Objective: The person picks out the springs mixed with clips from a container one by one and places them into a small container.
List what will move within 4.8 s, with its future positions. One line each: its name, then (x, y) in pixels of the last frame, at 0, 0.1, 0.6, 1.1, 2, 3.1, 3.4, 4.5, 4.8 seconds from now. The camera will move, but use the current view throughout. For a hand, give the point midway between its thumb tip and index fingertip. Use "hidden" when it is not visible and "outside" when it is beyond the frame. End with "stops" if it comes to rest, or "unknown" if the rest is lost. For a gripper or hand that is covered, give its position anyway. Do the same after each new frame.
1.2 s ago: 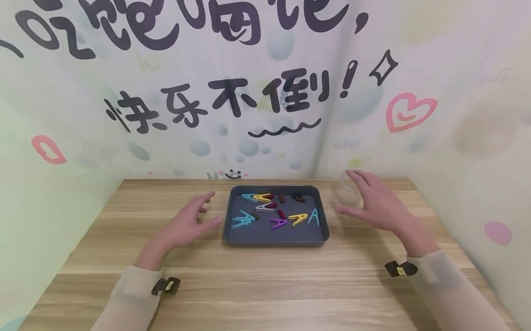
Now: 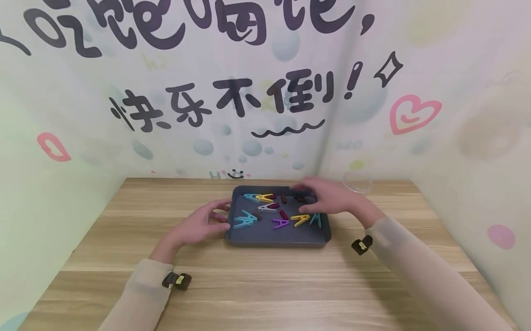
small brown spring: (259, 217) (259, 217) (259, 217) (259, 217) (258, 217) (260, 212) (270, 206) (315, 190) (328, 185)
right hand: (295, 200) (291, 200) (274, 199) (261, 206) (256, 216) (259, 212) (268, 206) (312, 191) (326, 187)

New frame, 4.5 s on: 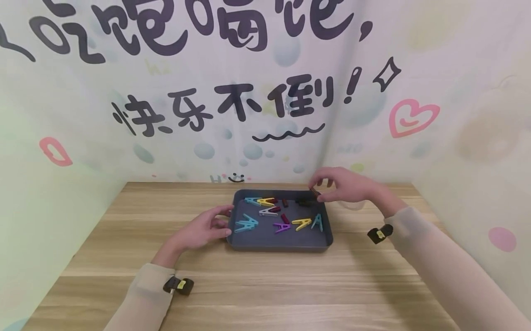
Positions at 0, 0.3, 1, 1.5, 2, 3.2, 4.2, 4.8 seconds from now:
small brown spring: (316, 193) (329, 188) (360, 178) (363, 179) (358, 205) stops
right hand: (312, 194) (327, 190) (358, 181) (360, 181) (355, 179) (318, 190) (291, 210) (285, 219)

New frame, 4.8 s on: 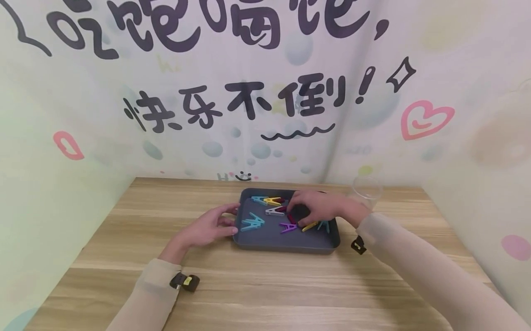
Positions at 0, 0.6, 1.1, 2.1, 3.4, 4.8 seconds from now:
small red spring: (292, 220) (292, 219) (292, 219) (301, 210) (340, 192) (370, 182)
right hand: (292, 219) (289, 221) (289, 221) (300, 212) (338, 194) (368, 184)

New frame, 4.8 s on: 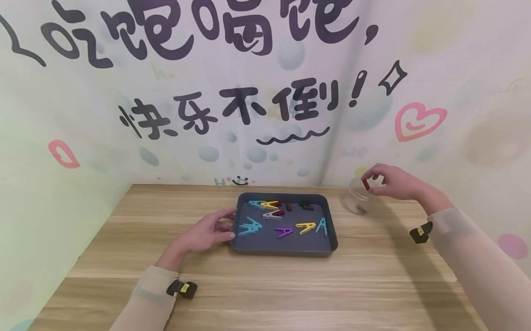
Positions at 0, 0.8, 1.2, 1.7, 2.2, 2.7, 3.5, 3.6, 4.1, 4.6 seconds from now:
small red spring: (366, 184) (359, 212) stops
right hand: (364, 186) (347, 182) (328, 187) (313, 198) (309, 206) (307, 209) (306, 208) (306, 207) (306, 202) (311, 199)

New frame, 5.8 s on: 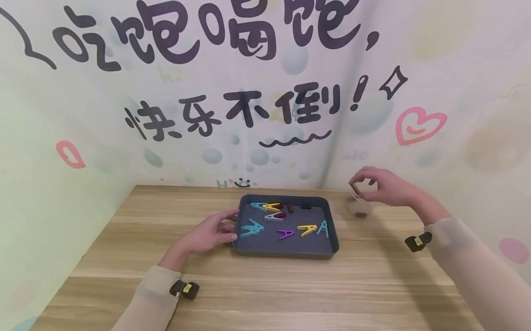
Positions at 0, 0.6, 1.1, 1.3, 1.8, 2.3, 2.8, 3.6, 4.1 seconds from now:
thin brown spring: (355, 188) (369, 187) (367, 202) (367, 202) (367, 202) hidden hidden hidden hidden
right hand: (353, 190) (367, 189) (368, 187) (365, 185) (352, 186) (333, 190) (318, 196) (306, 206) (304, 206)

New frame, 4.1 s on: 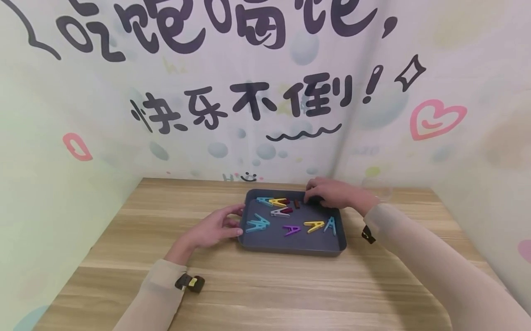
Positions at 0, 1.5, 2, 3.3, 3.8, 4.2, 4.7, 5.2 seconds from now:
small dark green spring: (313, 202) (325, 199) (345, 193) (380, 185) (380, 185) (361, 205) stops
right hand: (311, 203) (323, 198) (340, 193) (377, 186) (376, 186) (373, 182) (357, 182) (334, 187)

